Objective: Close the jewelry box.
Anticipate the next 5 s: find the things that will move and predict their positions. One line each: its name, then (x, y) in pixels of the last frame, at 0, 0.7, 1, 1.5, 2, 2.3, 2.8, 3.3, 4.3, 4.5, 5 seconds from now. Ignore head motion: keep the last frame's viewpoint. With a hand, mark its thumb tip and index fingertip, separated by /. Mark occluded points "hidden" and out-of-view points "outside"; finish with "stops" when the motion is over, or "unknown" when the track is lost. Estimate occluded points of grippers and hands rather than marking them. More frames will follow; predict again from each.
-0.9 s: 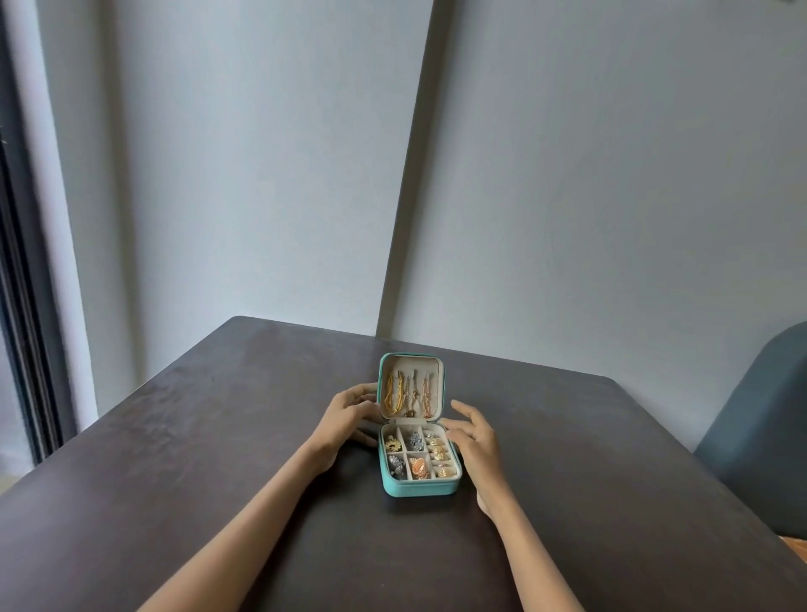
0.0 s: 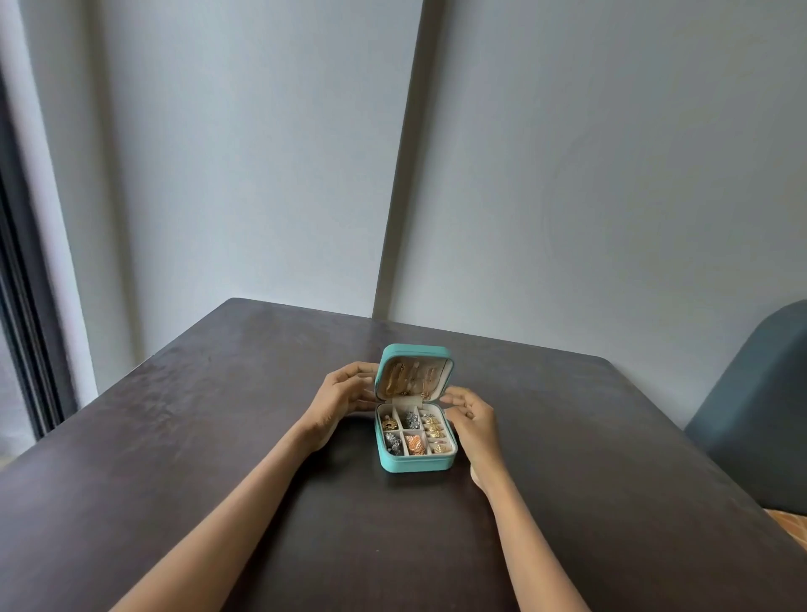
teal jewelry box: (415, 425) (418, 429) (416, 430) (423, 403) (427, 397) (425, 394) (426, 394) (428, 393) (436, 384) (437, 386) (441, 390)
left hand: (375, 383)/(388, 377) (387, 410)/(390, 394) (405, 476)/(401, 398) (428, 442)/(401, 380) (377, 400)/(406, 379) (384, 389)/(405, 388) (384, 387)/(390, 385) (387, 397)/(386, 402) (422, 407)/(415, 399) (429, 404)/(437, 378) (432, 409)/(430, 391)
right hand: (448, 412)/(441, 394) (455, 406)/(443, 398) (437, 422)/(442, 421) (407, 440)/(440, 394) (419, 429)/(449, 385) (416, 430)/(448, 373) (415, 431)/(443, 377) (411, 428)/(445, 378) (403, 451)/(411, 424) (427, 418)/(424, 396) (483, 405)/(473, 400)

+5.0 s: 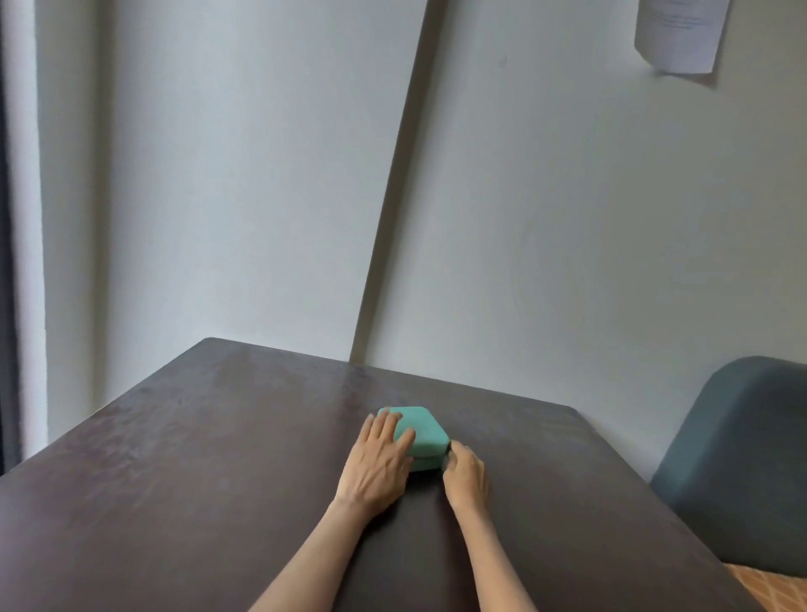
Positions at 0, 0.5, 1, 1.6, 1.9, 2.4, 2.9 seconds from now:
teal jewelry box: (415, 438) (391, 437) (393, 433) (391, 440) (364, 410) (340, 362) (339, 361)
left hand: (405, 457)/(404, 439) (418, 461)/(409, 448) (415, 458)/(406, 444) (391, 455)/(371, 412) (352, 427)/(349, 394) (327, 373)/(327, 354) (345, 389)/(344, 388)
right hand: (455, 454)/(446, 448) (432, 462)/(430, 464) (428, 428)/(424, 428) (422, 438)/(423, 445) (376, 432)/(391, 406) (357, 383)/(355, 357) (357, 388)/(359, 369)

